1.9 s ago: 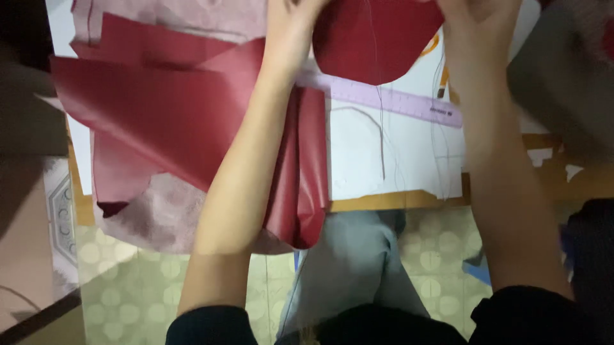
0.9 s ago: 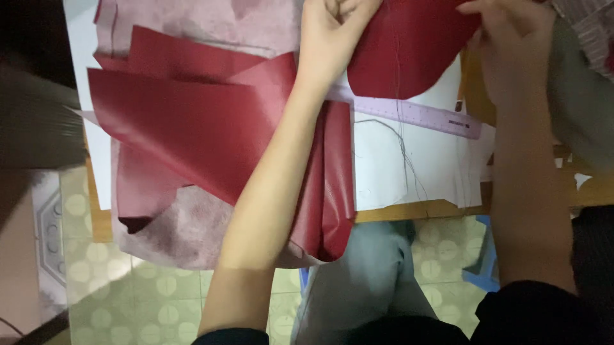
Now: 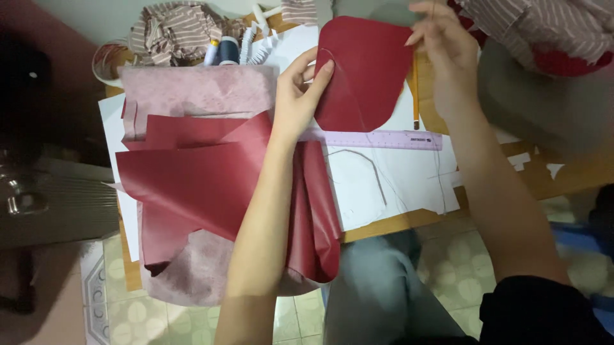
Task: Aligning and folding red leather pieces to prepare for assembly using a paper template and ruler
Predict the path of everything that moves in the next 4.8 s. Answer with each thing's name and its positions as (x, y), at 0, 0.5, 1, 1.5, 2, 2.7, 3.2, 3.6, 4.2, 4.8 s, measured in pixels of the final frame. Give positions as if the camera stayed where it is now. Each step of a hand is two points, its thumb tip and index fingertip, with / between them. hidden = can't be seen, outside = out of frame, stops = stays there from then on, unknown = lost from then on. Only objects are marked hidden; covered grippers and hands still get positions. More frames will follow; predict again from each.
small red leather panel with white backing: (361, 73) (357, 76) (361, 112) (361, 122) (365, 116) (362, 113) (364, 107) (363, 107) (353, 69) (356, 72)
sewing needle with thread: hidden hidden hidden (366, 72) (368, 74) (366, 69) (370, 68) (366, 68) (381, 52) (397, 35)
left hand: (331, 64)/(334, 49) (318, 58)/(320, 38) (345, 82)/(354, 62) (343, 93)/(359, 74) (349, 86)/(355, 75) (355, 86)/(357, 69) (353, 83)/(360, 72) (351, 81)/(357, 73) (310, 55)/(313, 48) (316, 58)/(312, 52)
right hand: (431, 25)/(412, 46) (450, 12)/(430, 11) (421, 29)/(416, 27) (373, 76)/(382, 89) (372, 78)/(376, 91) (374, 74)/(375, 89) (377, 73)/(379, 86) (374, 72)/(376, 84) (427, 22)/(412, 30) (400, 43)/(406, 38)

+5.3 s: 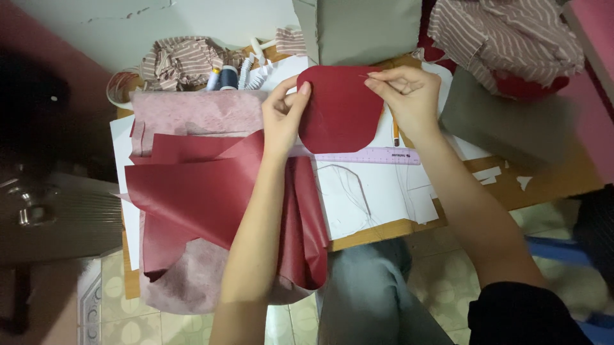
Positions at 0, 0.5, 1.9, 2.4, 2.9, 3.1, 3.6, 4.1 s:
small red leather panel with white backing: (341, 107) (338, 109) (338, 116) (346, 94) (336, 80) (326, 61) (320, 66) (324, 69)
sewing needle with thread: (364, 77) (360, 88) (353, 89) (368, 68) hidden hidden hidden hidden
left hand: (305, 88)/(308, 82) (301, 88)/(299, 80) (308, 90)/(305, 83) (318, 99)/(315, 76) (296, 95)/(308, 91) (294, 96)/(311, 93) (288, 95)/(311, 87) (288, 99)/(295, 89)
right hand: (366, 83)/(373, 77) (372, 88)/(373, 83) (356, 93)/(357, 87) (374, 71)/(371, 71) (367, 82)/(367, 85) (365, 87)/(365, 83) (385, 63)/(384, 62) (392, 59)/(391, 61)

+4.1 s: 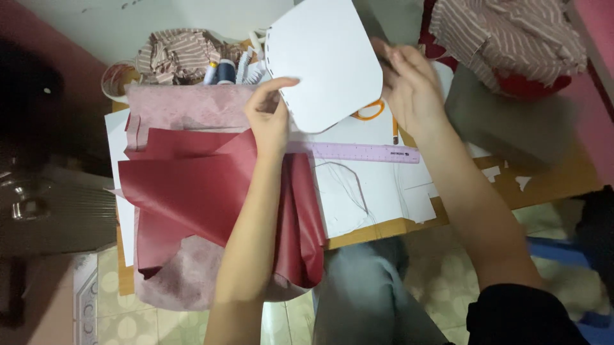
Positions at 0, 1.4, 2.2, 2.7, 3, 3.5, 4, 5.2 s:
small red leather panel with white backing: (324, 64) (330, 86) (356, 87) (356, 116) (355, 79) (352, 86) (349, 97) (338, 120)
sewing needle with thread: hidden (363, 71) hidden hidden hidden hidden (360, 75) (348, 93)
left hand: (286, 95)/(294, 84) (309, 87)/(293, 56) (302, 87)/(290, 53) (316, 95)/(320, 93) (314, 90)/(317, 79) (319, 94)/(323, 83) (320, 97)/(324, 87) (325, 94)/(325, 78)
right hand: (394, 55)/(393, 57) (369, 71)/(368, 68) (387, 57)/(389, 53) (363, 72)/(361, 73) (394, 62)/(392, 48) (405, 53)/(401, 54) (364, 78)/(363, 75) (350, 98)/(352, 92)

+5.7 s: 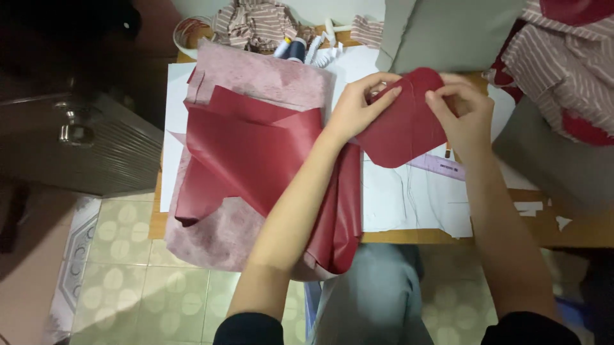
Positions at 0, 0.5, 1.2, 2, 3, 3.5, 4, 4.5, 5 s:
sewing needle with thread: (427, 92) (417, 77) (434, 71) hidden (428, 82) (417, 83) (417, 83) (419, 85) (417, 80)
left hand: (401, 90)/(404, 74) (396, 91)/(406, 80) (399, 85)/(405, 78) (397, 84)/(402, 80) (403, 84)/(407, 83) (404, 85)/(408, 86) (405, 86)/(407, 87) (405, 87)/(404, 85) (407, 87)/(400, 90)
right hand: (426, 93)/(433, 96) (425, 79)/(421, 77) (437, 77)/(435, 72) (473, 69)/(469, 64) (432, 81)/(433, 88) (427, 88)/(429, 94) (422, 86)/(425, 101) stops

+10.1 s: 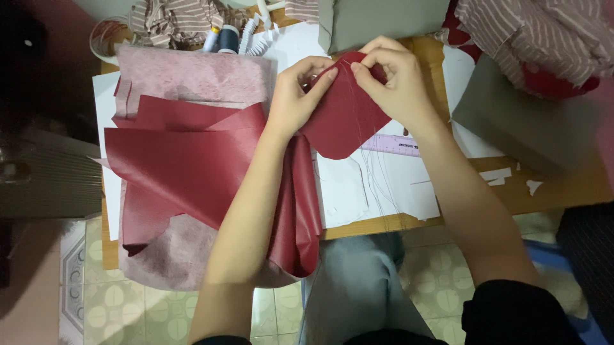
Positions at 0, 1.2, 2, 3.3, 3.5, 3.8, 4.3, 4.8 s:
small red leather panel with white backing: (346, 107) (345, 112) (343, 102) stops
left hand: (335, 70)/(338, 70) (337, 76)/(337, 76) (328, 74)/(339, 60) (330, 73)/(339, 73) (328, 73)/(336, 63) (330, 70)/(336, 55) (327, 68)/(329, 56) (326, 68)/(329, 62)
right hand: (353, 64)/(360, 79) (352, 62)/(359, 78) (356, 64)/(358, 69) (355, 69)/(355, 72) (355, 64)/(355, 67) (357, 61)/(357, 62) (348, 68)/(347, 62) (354, 61)/(353, 61)

